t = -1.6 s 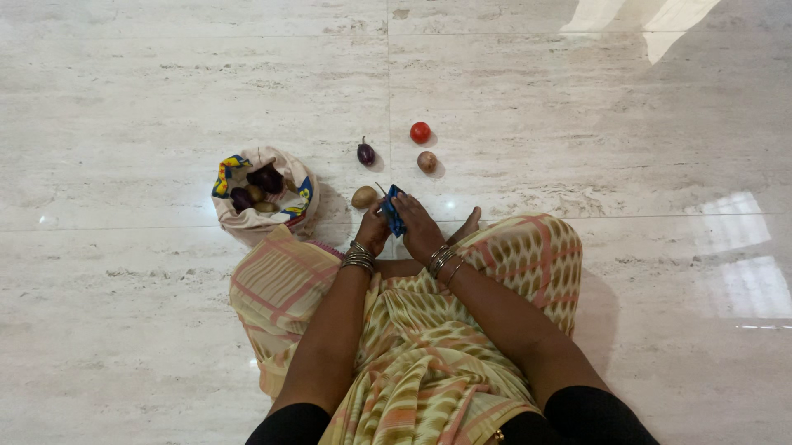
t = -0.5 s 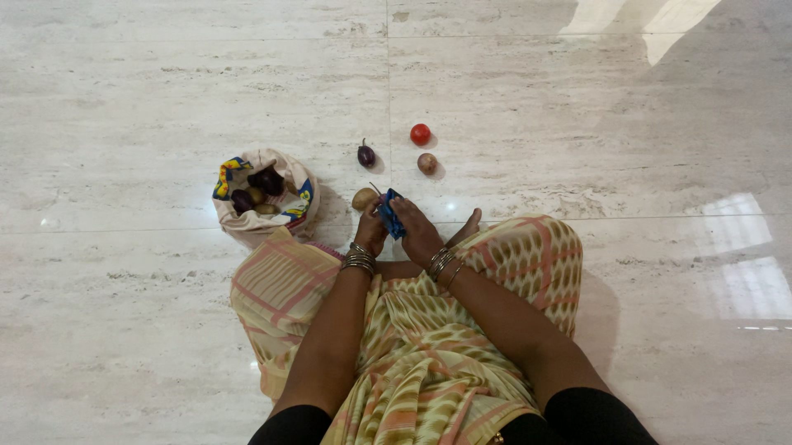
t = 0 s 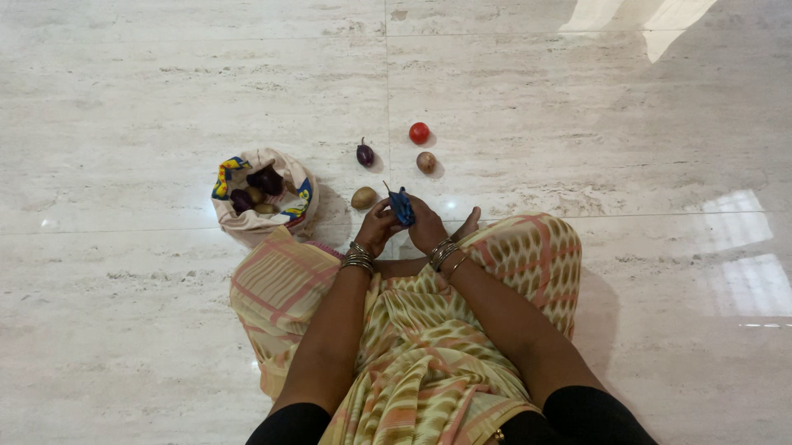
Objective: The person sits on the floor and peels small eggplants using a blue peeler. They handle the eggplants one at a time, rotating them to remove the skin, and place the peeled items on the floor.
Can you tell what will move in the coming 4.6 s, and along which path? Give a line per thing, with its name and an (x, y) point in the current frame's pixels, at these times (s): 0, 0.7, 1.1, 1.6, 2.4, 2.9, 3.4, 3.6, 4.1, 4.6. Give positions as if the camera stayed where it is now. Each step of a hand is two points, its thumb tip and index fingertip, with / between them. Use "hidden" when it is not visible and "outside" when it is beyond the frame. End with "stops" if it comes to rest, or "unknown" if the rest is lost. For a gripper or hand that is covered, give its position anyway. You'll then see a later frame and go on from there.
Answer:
left hand: (397, 214)/(397, 200) (389, 206)/(385, 192) (398, 214)/(398, 202) (390, 206)/(387, 196) (394, 210)/(397, 199) (384, 203)/(386, 194) (394, 214)/(398, 205) (395, 213)/(399, 204) (386, 206)/(387, 199) (397, 217)/(400, 210)

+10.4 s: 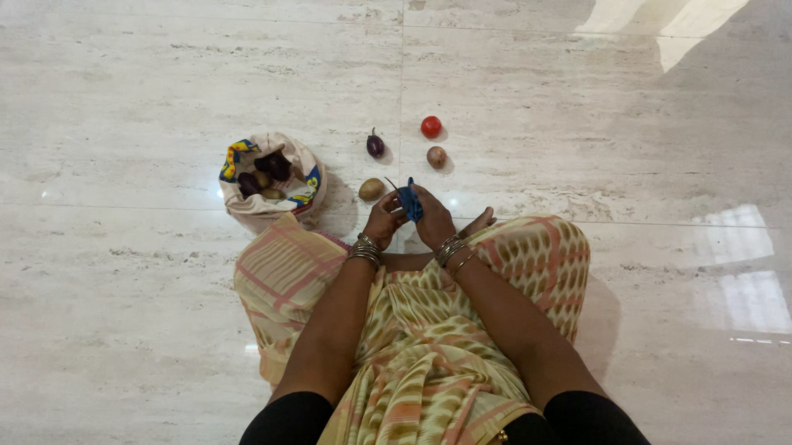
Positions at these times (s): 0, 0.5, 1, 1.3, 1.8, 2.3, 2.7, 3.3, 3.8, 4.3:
left hand: (407, 209)/(405, 191) (397, 196)/(392, 185) (408, 208)/(409, 194) (406, 204)/(407, 189) (400, 201)/(397, 189) (405, 204)/(406, 191) (395, 194)/(392, 181) (407, 212)/(407, 195) (399, 200)/(399, 186) (404, 211)/(408, 195)

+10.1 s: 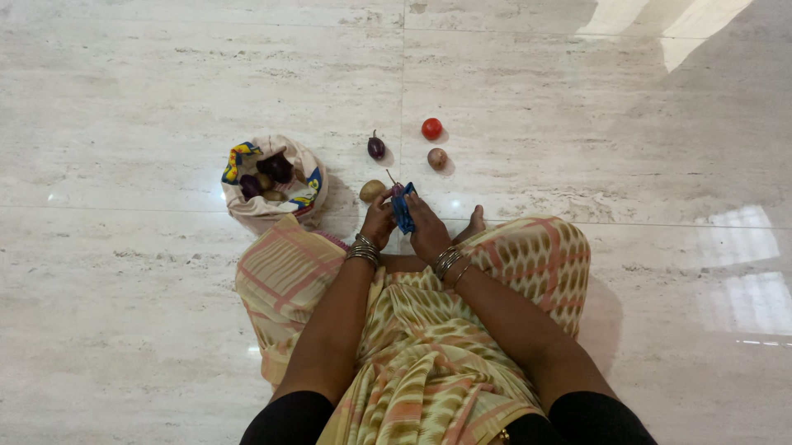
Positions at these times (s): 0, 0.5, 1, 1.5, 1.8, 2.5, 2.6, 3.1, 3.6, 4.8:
left hand: (399, 201)/(397, 189) (405, 210)/(405, 194) (398, 200)/(397, 189) (405, 208)/(407, 196) (403, 207)/(405, 194) (400, 203)/(407, 201) (404, 206)/(407, 202) (400, 204)/(396, 191) (407, 207)/(410, 200) (409, 215)/(409, 200)

